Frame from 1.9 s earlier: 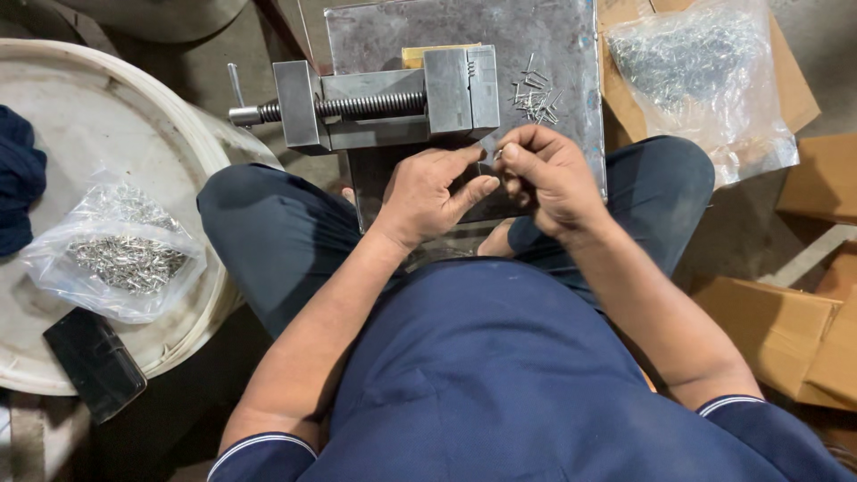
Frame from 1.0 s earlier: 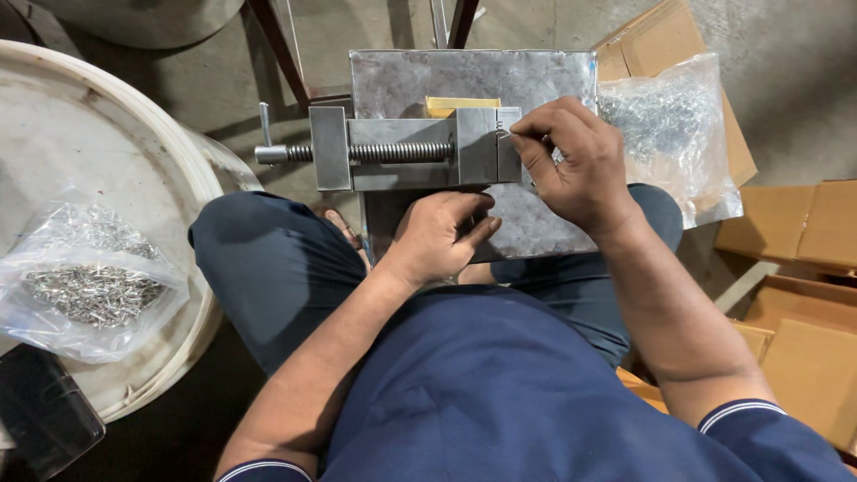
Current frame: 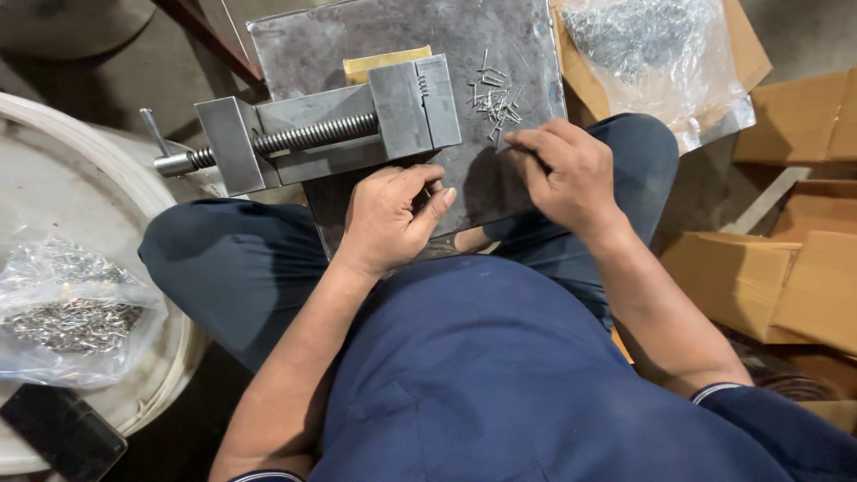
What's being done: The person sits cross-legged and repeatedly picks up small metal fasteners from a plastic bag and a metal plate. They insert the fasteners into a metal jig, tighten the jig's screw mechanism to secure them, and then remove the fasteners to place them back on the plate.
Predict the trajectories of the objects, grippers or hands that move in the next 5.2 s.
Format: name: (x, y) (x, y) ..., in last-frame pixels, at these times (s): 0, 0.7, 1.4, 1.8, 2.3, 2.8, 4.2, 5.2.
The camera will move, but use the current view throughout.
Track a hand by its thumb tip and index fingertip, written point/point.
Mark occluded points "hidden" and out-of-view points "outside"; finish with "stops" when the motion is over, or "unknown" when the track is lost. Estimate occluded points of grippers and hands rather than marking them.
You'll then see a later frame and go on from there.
small bent metal pin: (503, 147) (456, 176) (464, 86) (452, 80) (437, 89) (423, 97) (423, 97) hidden
small bent metal pin: hidden hidden hidden hidden hidden hidden (526, 94) (452, 168)
right hand: (516, 151)/(512, 138) (469, 170)/(467, 169) (470, 91)/(475, 85) (455, 85)/(457, 76) (524, 72)/(516, 51) (461, 140)/(472, 55) (525, 100)/(525, 86) (468, 166)/(469, 164)

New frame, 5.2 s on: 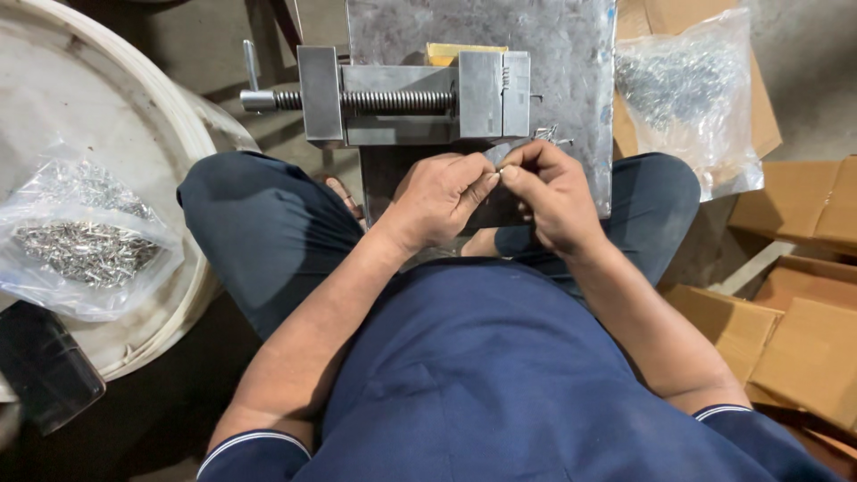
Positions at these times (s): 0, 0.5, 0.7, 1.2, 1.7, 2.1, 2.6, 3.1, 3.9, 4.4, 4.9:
small bent metal pin: (497, 170) (513, 163) (505, 168) (511, 132) (517, 88) (511, 83) (513, 71) (512, 68) hidden hidden hidden
small bent metal pin: hidden hidden hidden hidden hidden hidden hidden hidden (563, 143) (563, 141) (532, 158)
left hand: (498, 180)/(486, 180) (500, 184)/(492, 169) (501, 182)/(494, 174) (497, 185)/(492, 175) (498, 183)/(493, 165) (498, 183)/(493, 165) (498, 182)/(495, 164) (499, 181)/(495, 162) (489, 190)/(485, 172) stops
right hand: (511, 172)/(511, 170) (527, 163)/(526, 161) (524, 166)/(523, 164) (518, 163)/(523, 157) (531, 86)/(538, 81) (522, 84)/(530, 77) (522, 69)/(530, 65) (522, 66)/(528, 62) (581, 146)/(584, 137) (568, 148)/(570, 137) (559, 158)/(568, 152)

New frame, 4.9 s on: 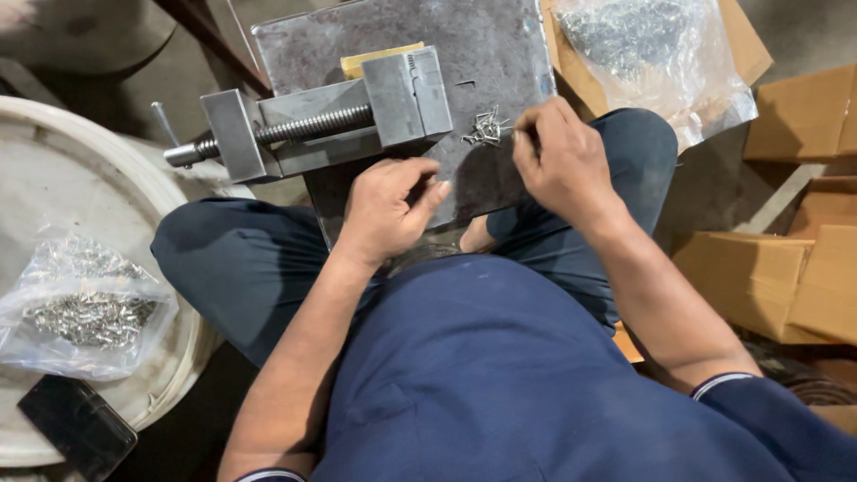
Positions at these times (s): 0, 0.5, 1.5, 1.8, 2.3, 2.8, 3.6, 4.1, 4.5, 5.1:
small bent metal pin: (485, 142) (453, 168) (430, 68) hidden hidden hidden hidden hidden hidden hidden
small bent metal pin: (466, 82) (466, 82) (466, 82) (466, 82) (468, 84) (448, 172) (438, 158) (423, 69) (419, 67) hidden
left hand: (448, 186)/(438, 170) (446, 172)/(451, 177) (453, 171)/(456, 154) (449, 173)/(448, 156) (446, 178)/(443, 164) (451, 178)/(449, 182) (439, 164)/(448, 175) (449, 165)/(456, 161) (449, 166)/(456, 161) (442, 180)/(443, 172)
right hand: (514, 136)/(522, 128) (461, 169)/(467, 158) (447, 67)/(443, 58) (489, 39)/(487, 25) (479, 79)/(485, 71) (459, 172)/(467, 160) (453, 159)/(455, 148) (452, 59)/(454, 53) (449, 63)/(445, 54) (490, 155)/(485, 141)

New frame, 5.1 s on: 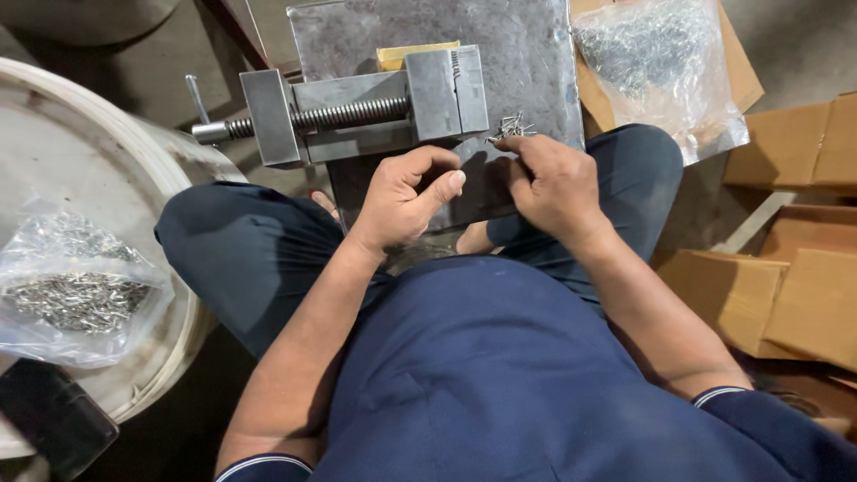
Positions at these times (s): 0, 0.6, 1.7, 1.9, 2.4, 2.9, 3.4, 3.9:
small bent metal pin: hidden hidden (472, 167) (483, 123) (466, 71) hidden hidden hidden
small bent metal pin: hidden hidden hidden hidden hidden hidden (495, 135) (508, 156)
right hand: (506, 159)/(502, 144) (480, 136)/(492, 129) (478, 168)/(481, 159) (492, 111)/(495, 108) (475, 71)/(475, 62) (545, 117)/(546, 105) (507, 149)/(509, 132) (517, 150)/(517, 147)

